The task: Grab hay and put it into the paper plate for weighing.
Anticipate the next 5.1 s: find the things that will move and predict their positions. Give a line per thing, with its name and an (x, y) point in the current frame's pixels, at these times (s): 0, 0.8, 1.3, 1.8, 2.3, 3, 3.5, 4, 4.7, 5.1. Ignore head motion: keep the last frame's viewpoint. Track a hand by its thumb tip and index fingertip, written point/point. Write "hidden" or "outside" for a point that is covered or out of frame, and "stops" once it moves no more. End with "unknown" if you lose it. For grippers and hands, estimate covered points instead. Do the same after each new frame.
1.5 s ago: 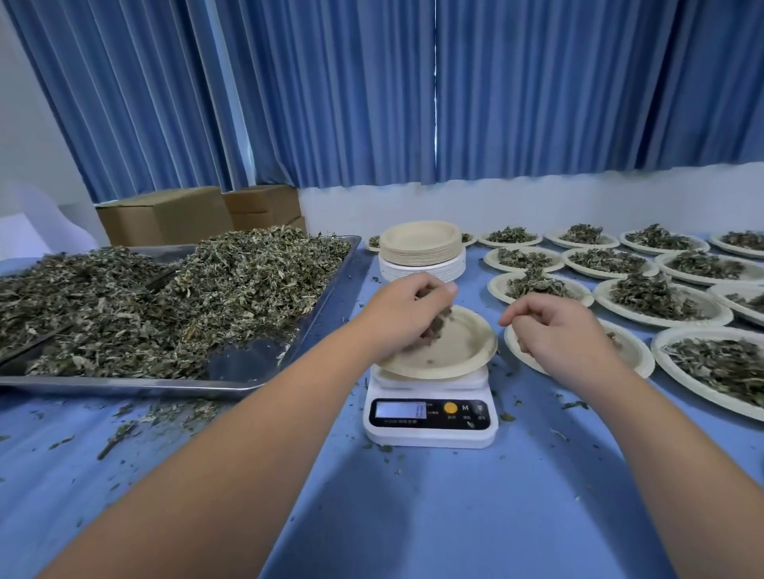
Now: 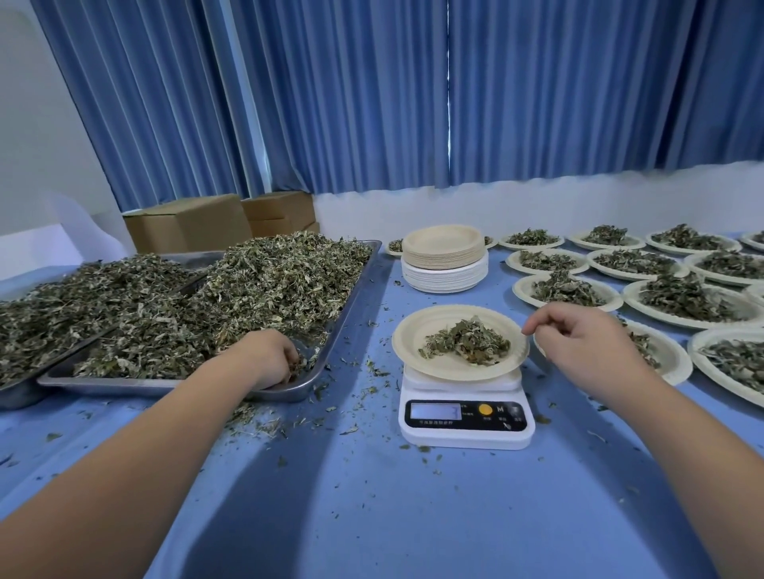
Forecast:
handful of dried hay: (290, 363) (284, 341) (406, 306) (452, 330) (452, 330) (452, 330) (452, 330) (452, 330) hidden hidden
left hand: (272, 366)/(294, 360) (303, 314)/(289, 325) (429, 261)/(431, 278) (435, 248)/(452, 264) (365, 303)/(367, 303) (352, 340)/(322, 363) (342, 323)/(310, 352) (372, 280)/(366, 309) (492, 323)/(482, 306) (407, 297)/(413, 288)
right hand: (543, 329)/(524, 337) (553, 328)/(532, 333) (553, 326)/(532, 331) (554, 323)/(532, 323) (550, 324)/(525, 330) (546, 332)/(522, 338) stops

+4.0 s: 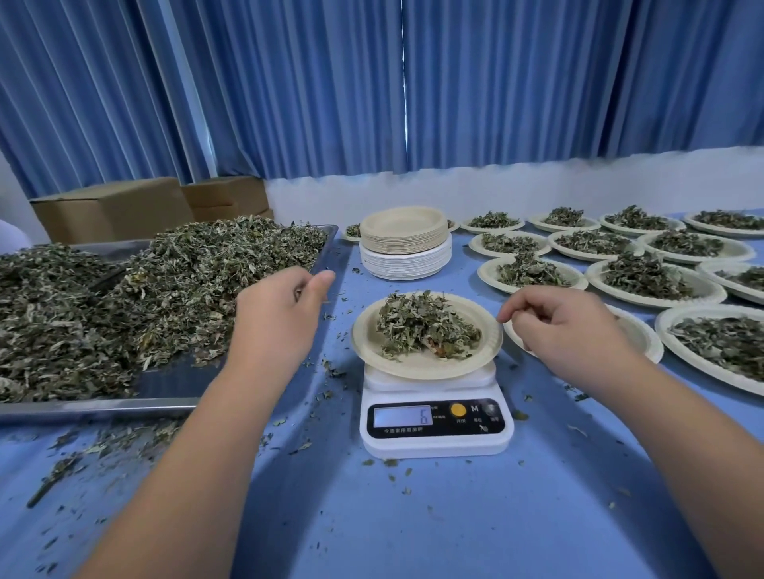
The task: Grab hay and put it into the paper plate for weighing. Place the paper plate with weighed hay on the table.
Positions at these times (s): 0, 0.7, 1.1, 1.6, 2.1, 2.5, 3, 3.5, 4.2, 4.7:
beige paper plate: (427, 335) (427, 335) (427, 335) (427, 335) (427, 335) (427, 335) (427, 335) (429, 337) (519, 317) (752, 267)
left hand: (325, 265)/(319, 301) (466, 312)/(452, 292) (366, 285)/(373, 275) (335, 288)/(341, 306) (330, 298)/(338, 312) (330, 300)/(340, 314) (333, 300)/(340, 315) (357, 308)/(350, 310) (437, 319)/(453, 310) (667, 262)/(666, 237)
right hand: (523, 316)/(500, 326) (517, 318)/(495, 327) (519, 318)/(496, 327) (450, 356)/(439, 365) (412, 438)/(406, 438) (426, 429)/(426, 445) (467, 321)/(468, 336) (524, 304)/(509, 308) (627, 313)/(610, 309) outside

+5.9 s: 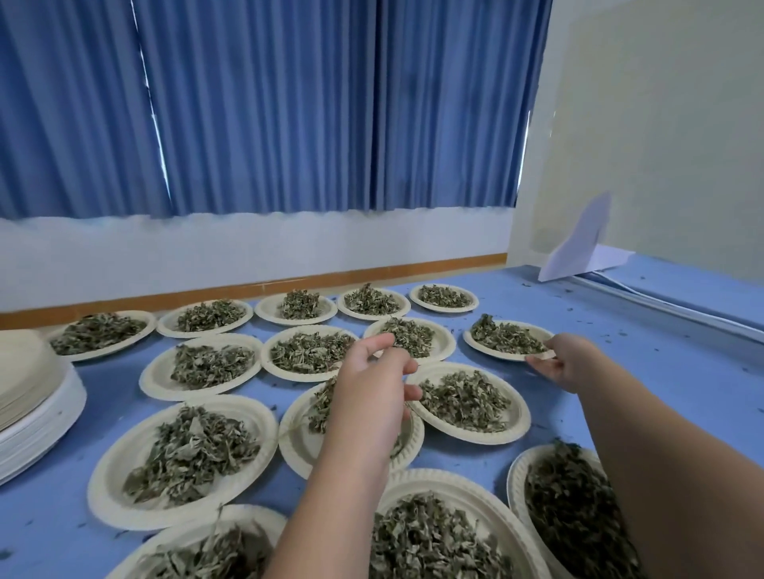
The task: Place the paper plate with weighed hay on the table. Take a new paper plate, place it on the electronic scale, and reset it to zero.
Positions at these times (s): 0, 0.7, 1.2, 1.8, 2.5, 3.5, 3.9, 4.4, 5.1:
beige paper plate: (510, 340) (488, 335) (488, 335) (488, 335) hidden hidden hidden hidden hidden
beige paper plate: (6, 368) (6, 368) (6, 368) (6, 368) outside outside outside outside outside
left hand: (399, 353)/(399, 328) (397, 353)/(396, 329) (176, 424)/(202, 399) outside outside outside outside unknown
right hand: (542, 348)/(544, 345) (523, 345)/(519, 350) (338, 407)/(335, 410) outside outside outside outside outside outside

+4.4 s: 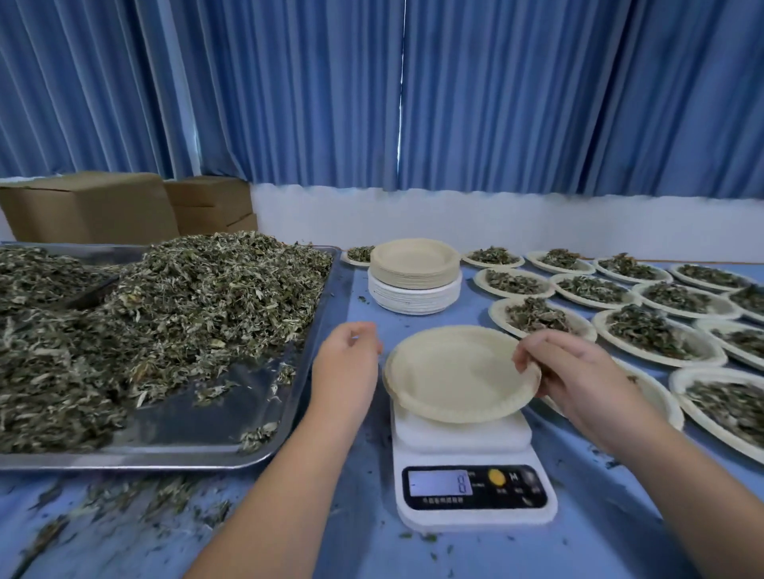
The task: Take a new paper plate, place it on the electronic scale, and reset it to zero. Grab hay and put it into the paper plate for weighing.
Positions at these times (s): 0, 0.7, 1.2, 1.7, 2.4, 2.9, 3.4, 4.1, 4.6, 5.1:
beige paper plate: (461, 372) (463, 392) stops
handful of dried hay: hidden hidden hidden hidden hidden (278, 346) (266, 347) (256, 344) (383, 285) (473, 376)
left hand: (368, 324)/(379, 324) (361, 342)/(373, 342) (365, 344)/(376, 347) (357, 321)/(366, 314) (289, 318)/(286, 282) (293, 345)/(288, 322) (274, 348)/(276, 322) (271, 335)/(259, 333) (398, 277)/(383, 293) (492, 366)/(487, 353)
right hand: (523, 343)/(513, 366) (537, 337)/(521, 332) (538, 349)/(526, 355) (530, 349)/(519, 352) (529, 346)/(515, 346) (526, 347)/(513, 349) (532, 348)/(517, 350) (546, 344)/(532, 347) (546, 340)/(533, 343) (547, 340)/(538, 347)

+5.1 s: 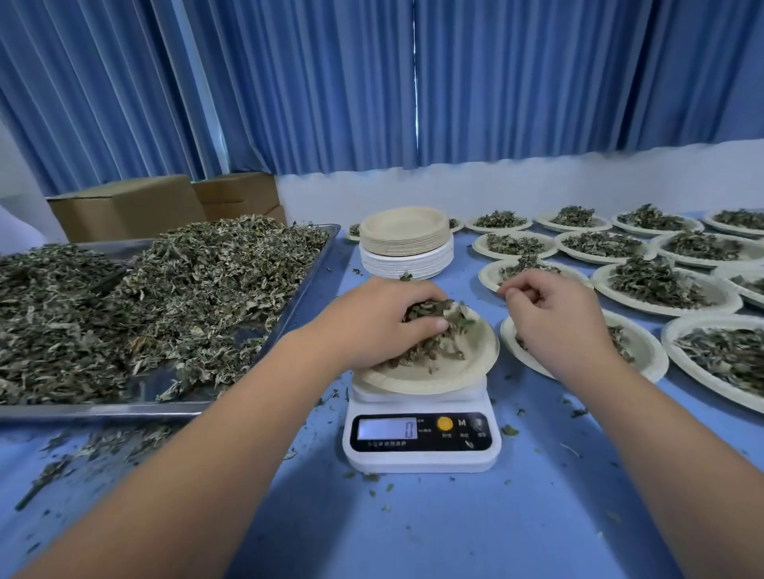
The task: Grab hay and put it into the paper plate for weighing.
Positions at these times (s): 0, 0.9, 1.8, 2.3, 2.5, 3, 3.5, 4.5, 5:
small clump of dried hay: hidden hidden hidden hidden hidden hidden hidden (395, 317) (449, 321)
left hand: (444, 318)/(446, 306) (317, 298)/(333, 307) (258, 337)/(254, 330) (292, 339)/(267, 346) (292, 348)/(258, 349) (295, 352)/(257, 372) (277, 330)/(220, 367) (409, 247)/(366, 296) (471, 244)/(458, 302)
right hand: (512, 290)/(498, 297) (511, 293)/(497, 299) (514, 302)/(496, 307) (510, 303)/(490, 309) (509, 304)/(490, 311) (508, 304)/(488, 311) (508, 303)/(487, 309) (505, 300)/(485, 305) (508, 296)/(489, 299)

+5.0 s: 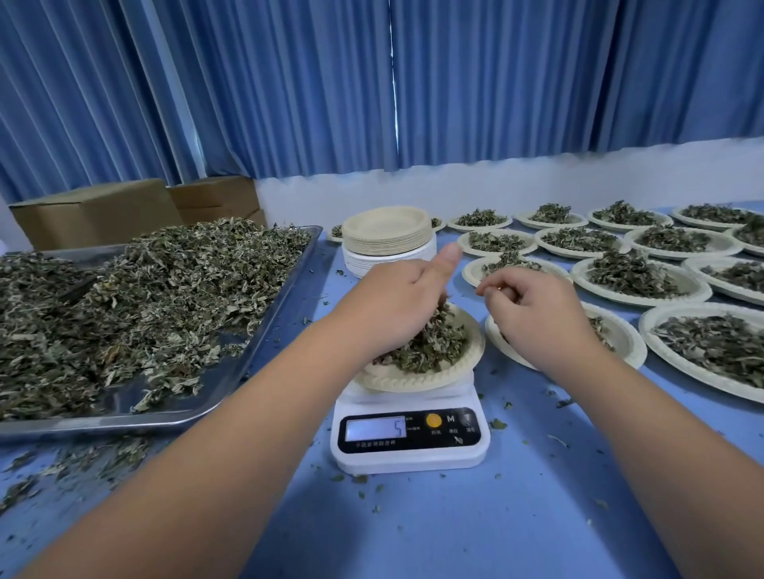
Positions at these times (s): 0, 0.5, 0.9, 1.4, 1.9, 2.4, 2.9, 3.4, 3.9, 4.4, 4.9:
small clump of dried hay: hidden hidden hidden hidden hidden hidden hidden hidden (198, 354) (207, 362) (214, 363)
left hand: (454, 239)/(443, 298) (332, 281)/(346, 290) (301, 303)/(305, 306) (269, 333)/(222, 351) (281, 343)/(232, 350) (284, 353)/(236, 362) (279, 348)/(239, 383) (284, 337)/(237, 348) (195, 328)/(166, 334) (201, 374)/(204, 366) (205, 346)/(219, 349)
right hand: (492, 291)/(473, 294) (489, 292)/(471, 296) (423, 299)/(409, 298) (453, 289)/(450, 310) (463, 285)/(456, 309) (467, 283)/(463, 309) (467, 284)/(464, 310) (466, 287)/(461, 314) stops

